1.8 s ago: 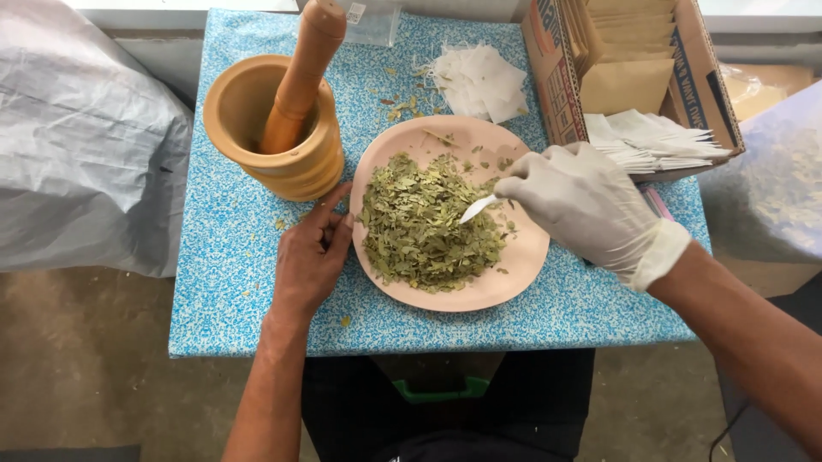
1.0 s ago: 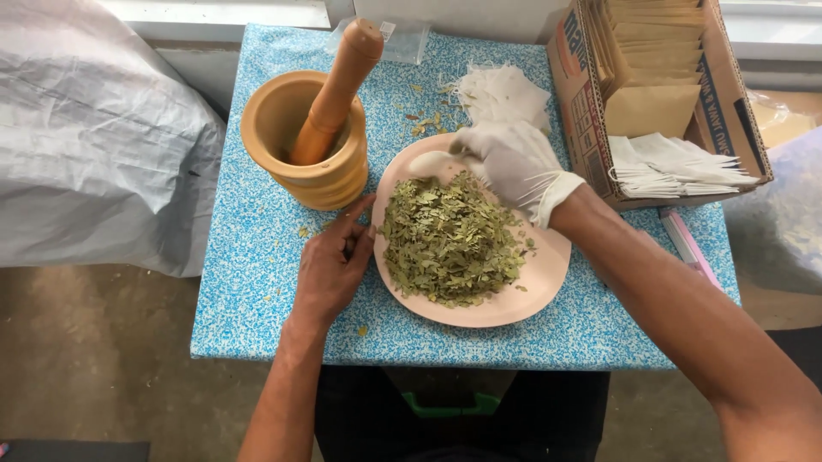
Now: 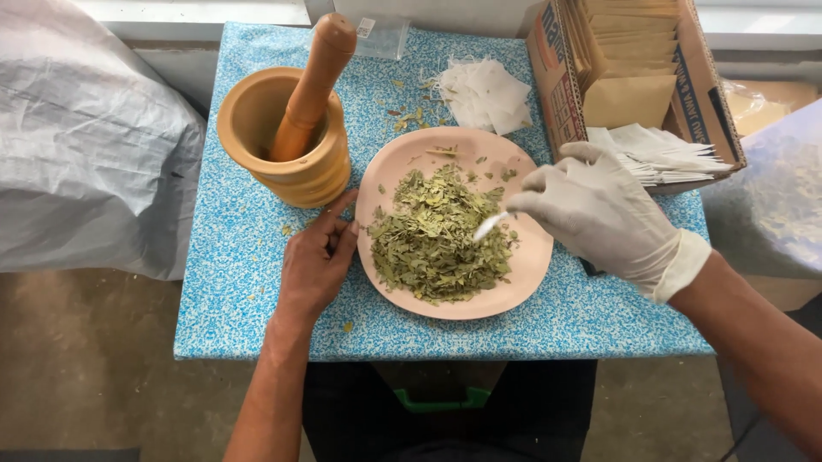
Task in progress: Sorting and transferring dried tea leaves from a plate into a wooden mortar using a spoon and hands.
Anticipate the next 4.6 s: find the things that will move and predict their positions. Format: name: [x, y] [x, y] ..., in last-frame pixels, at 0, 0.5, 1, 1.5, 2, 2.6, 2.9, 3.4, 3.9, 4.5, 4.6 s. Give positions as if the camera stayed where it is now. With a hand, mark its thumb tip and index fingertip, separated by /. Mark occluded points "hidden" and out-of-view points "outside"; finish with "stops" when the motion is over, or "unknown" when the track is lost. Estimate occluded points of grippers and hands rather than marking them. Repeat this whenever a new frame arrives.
white plastic spoon: [491, 225] [381, 211] [472, 233] [515, 275] [482, 223] [450, 235] [400, 232] [437, 255] [425, 222] [491, 201] [484, 203]
right hand: [521, 205]/[520, 205] [422, 188]/[411, 195] [500, 202]/[497, 208] [547, 241]/[519, 249] [502, 205]/[471, 207] [485, 207]/[482, 211] [477, 200]/[458, 204] [508, 222]/[493, 225] [480, 199]/[462, 199] [541, 205]/[532, 195] [527, 207]/[521, 199]

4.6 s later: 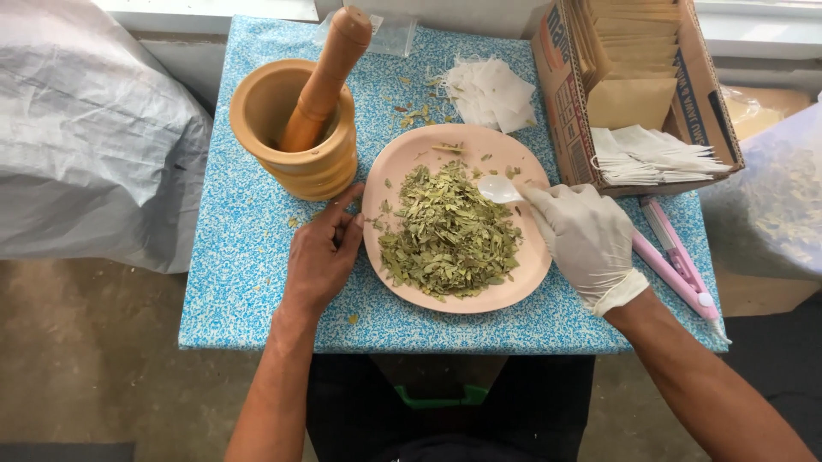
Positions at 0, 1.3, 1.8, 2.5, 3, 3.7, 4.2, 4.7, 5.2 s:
white plastic spoon: [503, 191] [447, 185] stops
right hand: [532, 204]/[526, 196] [460, 223]/[459, 223] [464, 222]/[459, 218] [454, 140]/[456, 135] [459, 140]/[444, 141] [454, 253]/[454, 241] [457, 251]/[458, 237] [456, 200]/[451, 196] [452, 138]/[453, 136]

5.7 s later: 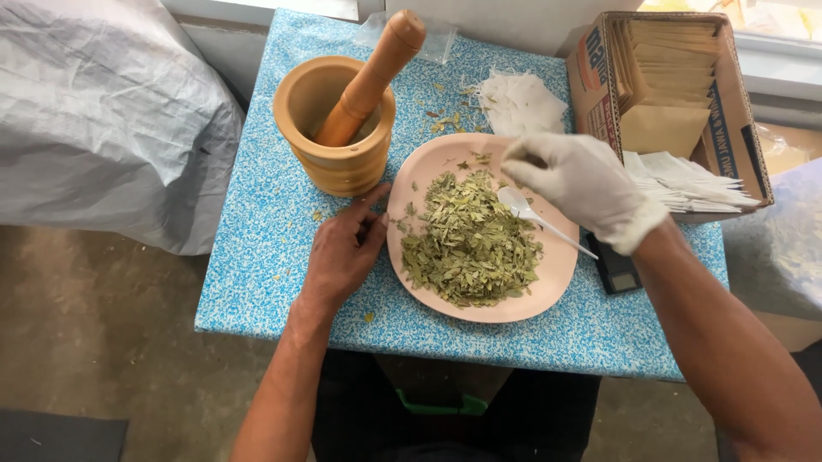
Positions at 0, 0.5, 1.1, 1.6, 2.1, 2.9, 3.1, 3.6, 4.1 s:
white plastic spoon: [532, 216] [521, 207] [532, 207] [504, 227] [490, 248] [497, 201] [499, 217] [479, 198] [461, 204]
right hand: [499, 167]/[493, 171] [539, 231]/[545, 217] [564, 210]/[561, 211] [534, 230]/[523, 225] [532, 237]/[512, 237] [503, 200]/[489, 196] [525, 214]/[506, 211] [511, 196]/[504, 196] [490, 191]/[476, 199]

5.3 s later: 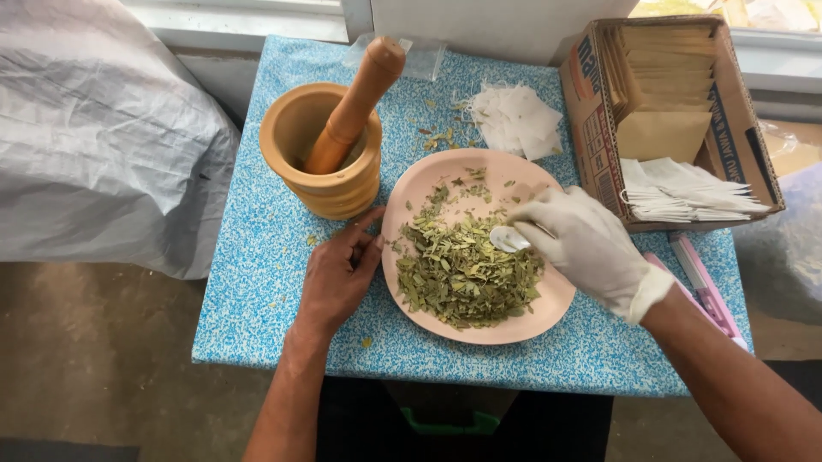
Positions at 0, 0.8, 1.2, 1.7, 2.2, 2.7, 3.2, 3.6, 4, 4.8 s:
white plastic spoon: [511, 240] [516, 244] [519, 247] [519, 247] [519, 247] [517, 241] [473, 179] [437, 223] [501, 252] [496, 298]
right hand: [516, 224]/[509, 230] [461, 237]/[442, 239] [470, 220]/[468, 224] [488, 157]/[493, 158] [505, 160]/[508, 157] [542, 240]/[550, 230] [499, 186]/[498, 166] [457, 213]/[455, 213] [527, 231]/[527, 231] [536, 286]/[527, 287]

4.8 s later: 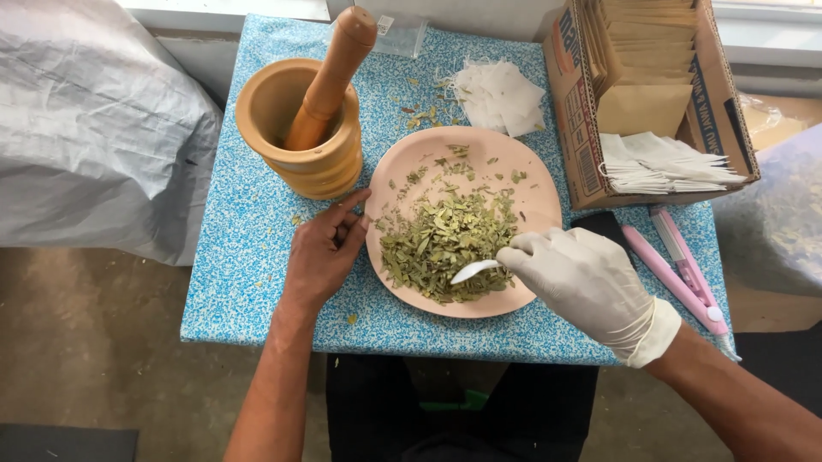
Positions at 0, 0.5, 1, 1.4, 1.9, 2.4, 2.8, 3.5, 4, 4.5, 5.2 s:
white plastic spoon: [477, 268] [474, 225] [454, 242] [500, 254] [518, 188] [503, 201] [494, 211] stops
right hand: [517, 258]/[509, 259] [513, 220]/[506, 220] [512, 225]/[476, 229] [564, 232]/[526, 246] [554, 199]/[546, 176] [536, 215]/[533, 206] [520, 230]/[518, 217] [521, 215]/[509, 197] [515, 204]/[500, 188] [520, 205]/[506, 199] [494, 199]/[492, 200]

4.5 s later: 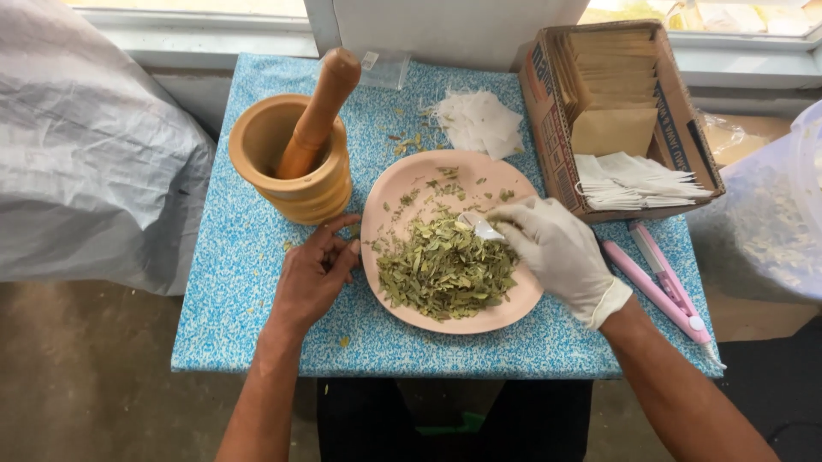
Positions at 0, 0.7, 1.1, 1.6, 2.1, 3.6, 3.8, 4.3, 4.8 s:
white plastic spoon: [484, 227] [484, 227] [484, 227] [484, 227] [484, 227] [484, 227] [484, 227] [479, 226] [525, 251]
right hand: [502, 224]/[488, 219] [478, 219]/[476, 220] [476, 180]/[479, 176] [460, 157]/[462, 156] [428, 190]/[418, 192] [507, 256]/[510, 255] [501, 252]/[500, 251] [511, 247]/[515, 234] [587, 241]/[561, 233]

